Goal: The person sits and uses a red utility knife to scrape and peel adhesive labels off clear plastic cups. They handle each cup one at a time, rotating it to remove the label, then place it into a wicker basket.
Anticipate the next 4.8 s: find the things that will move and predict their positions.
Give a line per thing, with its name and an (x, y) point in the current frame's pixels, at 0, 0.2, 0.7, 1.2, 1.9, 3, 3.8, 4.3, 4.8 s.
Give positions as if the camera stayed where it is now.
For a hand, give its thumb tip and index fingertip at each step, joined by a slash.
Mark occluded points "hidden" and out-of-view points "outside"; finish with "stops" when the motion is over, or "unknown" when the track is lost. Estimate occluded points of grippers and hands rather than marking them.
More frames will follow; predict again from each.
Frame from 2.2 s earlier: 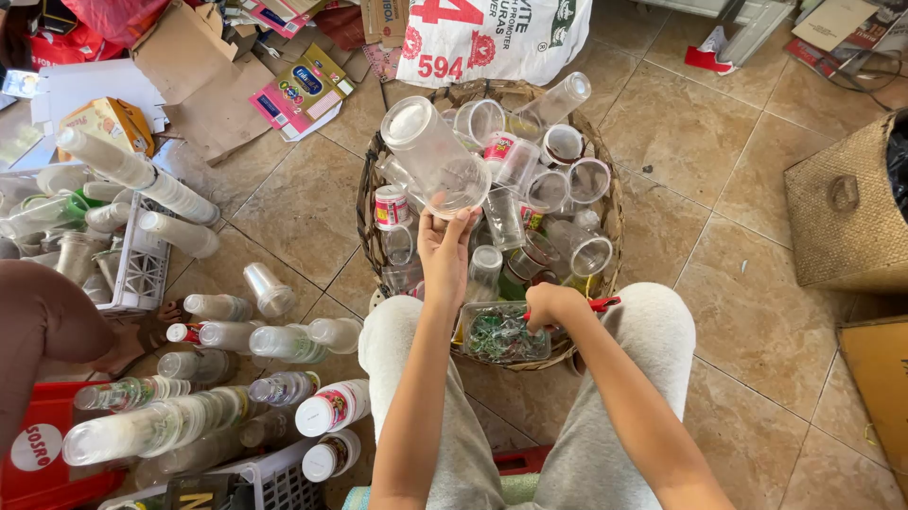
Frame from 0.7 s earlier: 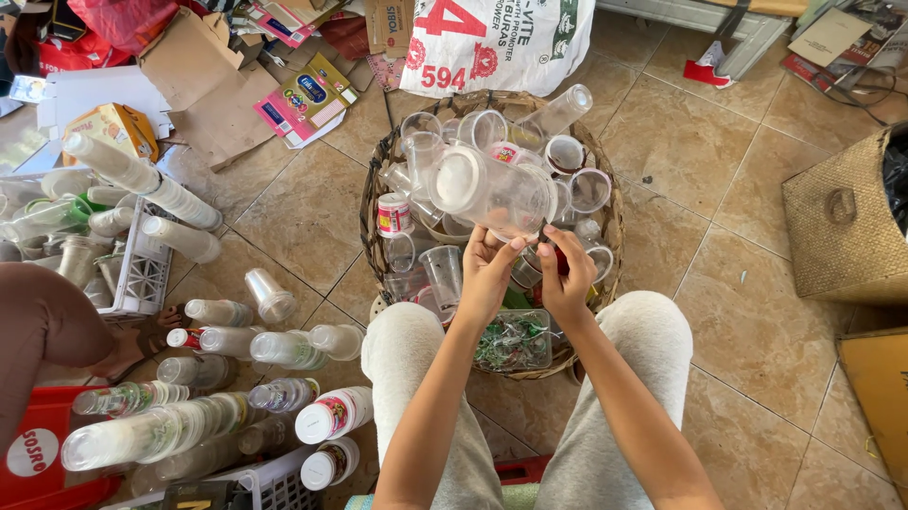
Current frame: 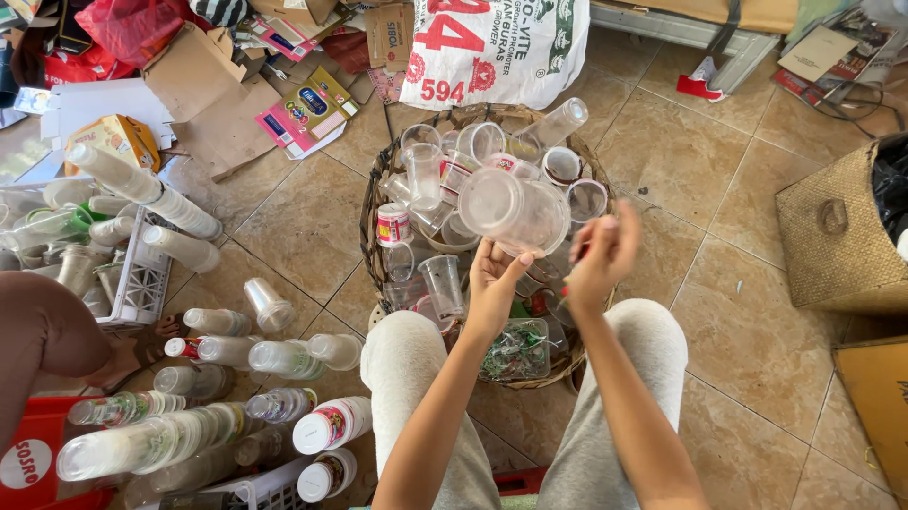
red utility knife: (579, 258) (585, 256) (576, 271) (573, 273) (565, 270) (566, 268) (558, 268) (545, 267) (558, 262)
clear plastic cup: (514, 213) (502, 206) (520, 201) (521, 203) (507, 189) (499, 188) (481, 179) (471, 188) (481, 183)
left hand: (532, 254)/(510, 225) (517, 253)/(498, 224) (509, 259)/(497, 216) (502, 256)/(493, 214) (504, 239)/(506, 216) (511, 241)/(505, 221) (496, 240)/(497, 222) stops
right hand: (614, 220)/(620, 199) (606, 223)/(608, 202) (573, 231)/(596, 198) (560, 235)/(579, 197) (551, 233)/(576, 197) (569, 227)/(573, 201) (531, 251)/(525, 240) (520, 249)/(512, 235) (540, 240)/(532, 221)

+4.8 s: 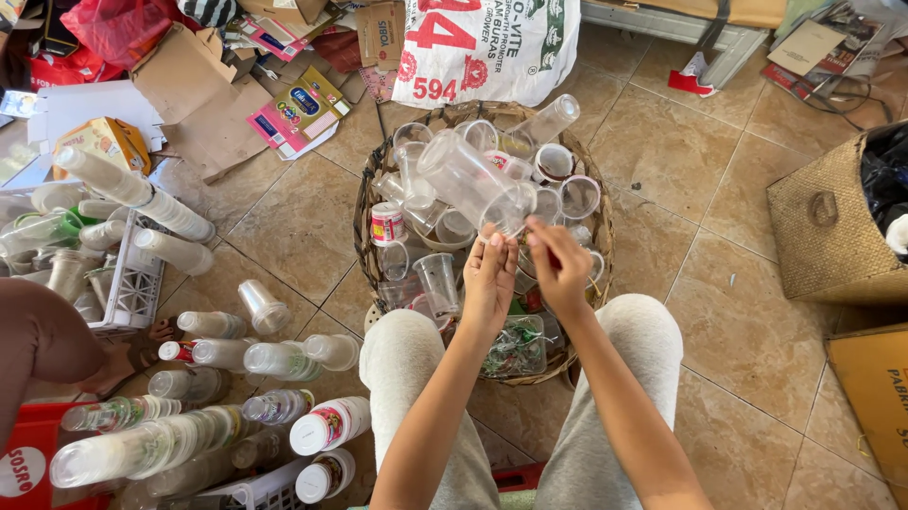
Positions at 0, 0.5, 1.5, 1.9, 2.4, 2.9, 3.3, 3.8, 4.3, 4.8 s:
red utility knife: (553, 259) (555, 258) (551, 262) (558, 258) (575, 248) (569, 268) (569, 269) (568, 266) (564, 253) (562, 251)
clear plastic cup: (475, 181) (474, 184) (477, 188) (482, 182) (501, 183) (526, 195) (521, 194) (521, 195) (510, 200) (507, 203)
right hand: (535, 238)/(527, 219) (533, 237)/(528, 220) (531, 237)/(525, 222) (541, 233)/(535, 213) (565, 225)/(562, 203) (553, 243)/(572, 200) (551, 242)/(565, 202) (545, 247)/(563, 205) (537, 249)/(551, 222) (535, 245)/(539, 218)

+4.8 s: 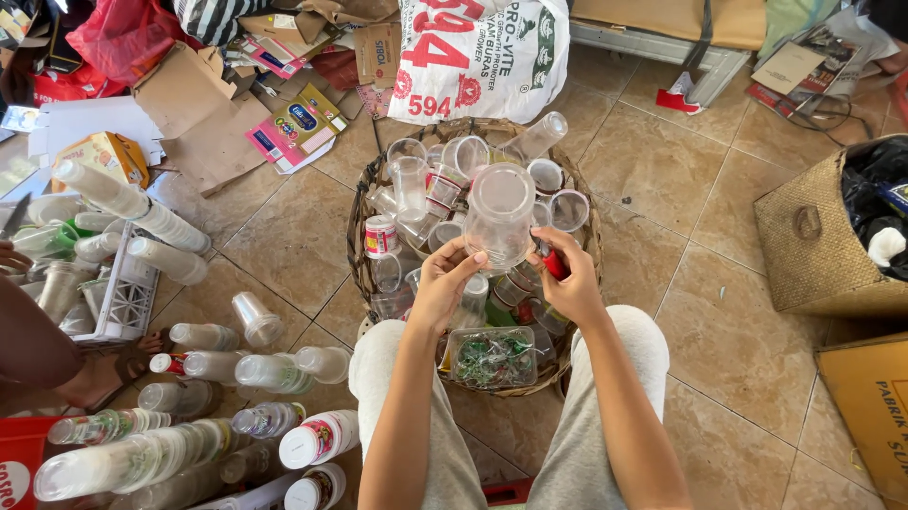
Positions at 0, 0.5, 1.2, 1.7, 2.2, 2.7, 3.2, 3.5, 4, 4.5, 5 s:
red utility knife: (553, 264) (602, 237) (531, 334) (520, 321) (534, 289) (527, 279) (520, 299) (528, 286) (559, 294) (556, 292) (555, 282)
clear plastic cup: (499, 217) (463, 206) (450, 199) (456, 200) (481, 207) (460, 199) (464, 215) (461, 218) (493, 241) (495, 253) (506, 244)
left hand: (482, 255)/(480, 238) (456, 248)/(449, 244) (439, 253)/(433, 232) (445, 254)/(438, 233) (462, 258)/(452, 236) (448, 253)/(441, 234) (447, 265)/(448, 246) (445, 266)/(448, 251) (464, 279)/(467, 258) (458, 274)/(463, 247) (480, 282)/(420, 203)
right hand: (527, 257)/(531, 231) (590, 222)/(611, 191) (496, 357)/(480, 338) (487, 335)/(474, 308) (507, 272)/(510, 231) (486, 293)/(489, 253) (500, 317)/(505, 317) (499, 302)/(504, 297) (544, 255)/(531, 252) (535, 265)/(531, 261) (539, 249)/(537, 249)

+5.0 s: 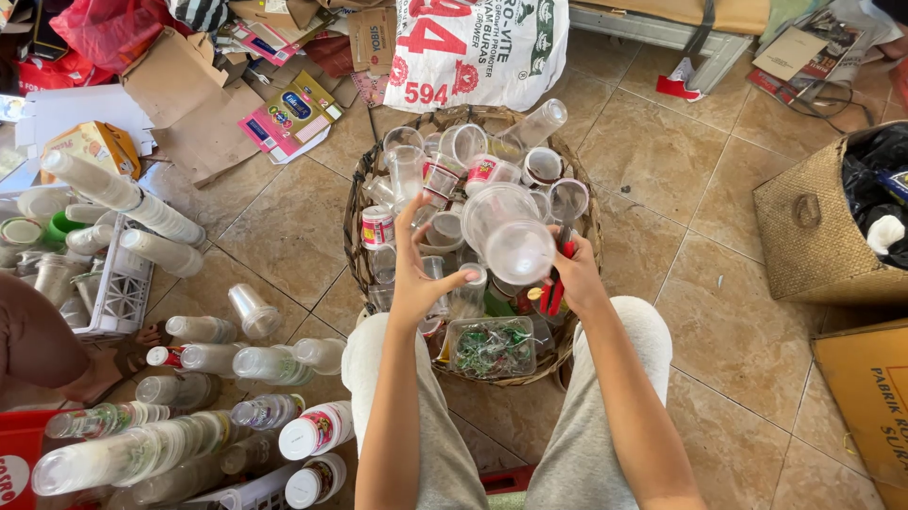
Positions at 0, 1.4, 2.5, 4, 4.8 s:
red utility knife: (558, 272) (546, 229) (507, 283) (538, 250) (535, 256)
clear plastic cup: (508, 234) (486, 148) stops
left hand: (482, 273)/(420, 192) (485, 285)/(387, 201) (487, 293)/(443, 207) (375, 238)/(434, 190) (409, 230)/(462, 194)
right hand: (541, 238)/(539, 239) (527, 224)/(540, 202) (463, 285)/(465, 260) (515, 240)/(521, 242) (510, 248)/(513, 244)

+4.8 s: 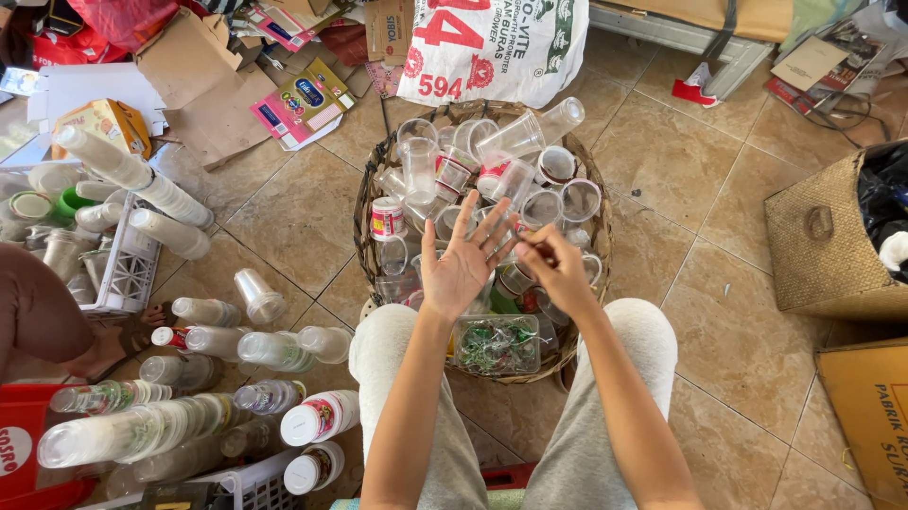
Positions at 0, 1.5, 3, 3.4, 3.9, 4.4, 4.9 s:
red utility knife: (546, 255) (564, 246) (586, 269) (594, 261) (595, 267) (597, 279) (603, 273)
left hand: (423, 222)/(477, 189) (442, 228)/(523, 214) (434, 215)/(479, 205) (471, 218)/(486, 241) (451, 221)/(467, 260) (480, 227)/(487, 231) (507, 238)/(478, 199)
right hand: (522, 246)/(525, 242) (544, 225)/(543, 241) (547, 239)/(558, 243) (554, 239)/(559, 233) (564, 231)/(567, 233) (588, 217)/(577, 256) (576, 233)/(584, 213)

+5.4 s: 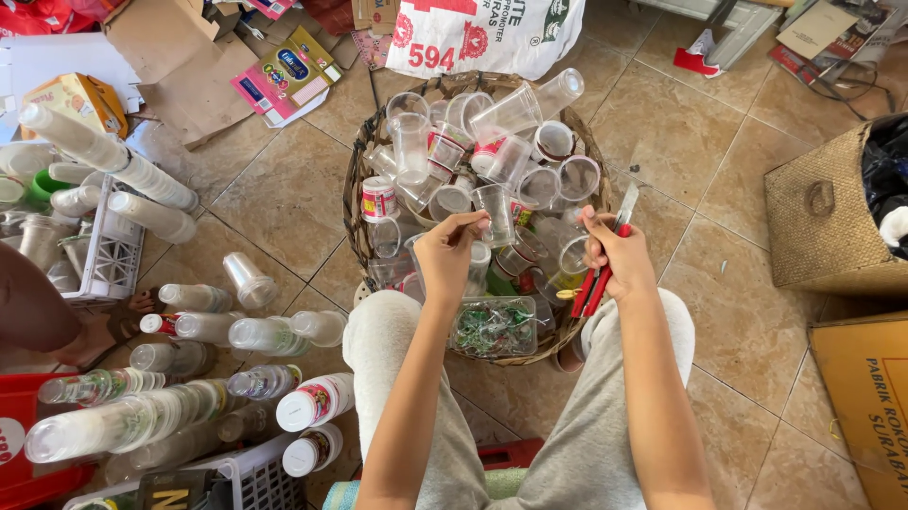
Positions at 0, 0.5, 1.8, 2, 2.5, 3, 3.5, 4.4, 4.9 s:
red utility knife: (603, 264) (601, 260) (562, 172) (561, 173) (558, 175) (559, 173) (571, 170) (619, 235) (573, 262)
clear plastic cup: (536, 188) (536, 188) (536, 188) (536, 188) (536, 188) (536, 188) (535, 192) (537, 164) (482, 203)
left hand: (487, 220)/(487, 216) (527, 251)/(450, 169) (454, 209)/(418, 187) (449, 204)/(424, 185) (450, 205)/(435, 184) (445, 202)/(435, 183) (442, 200)/(433, 183) (470, 200)/(477, 181) (505, 244)/(481, 185)
right hand: (587, 210)/(583, 221) (570, 229)/(588, 188) (553, 184)/(553, 176) (555, 180)/(555, 176) (553, 181)/(555, 176) (551, 184)/(553, 182) (560, 182)/(561, 170) (590, 203)/(587, 210) (550, 227)/(539, 241)

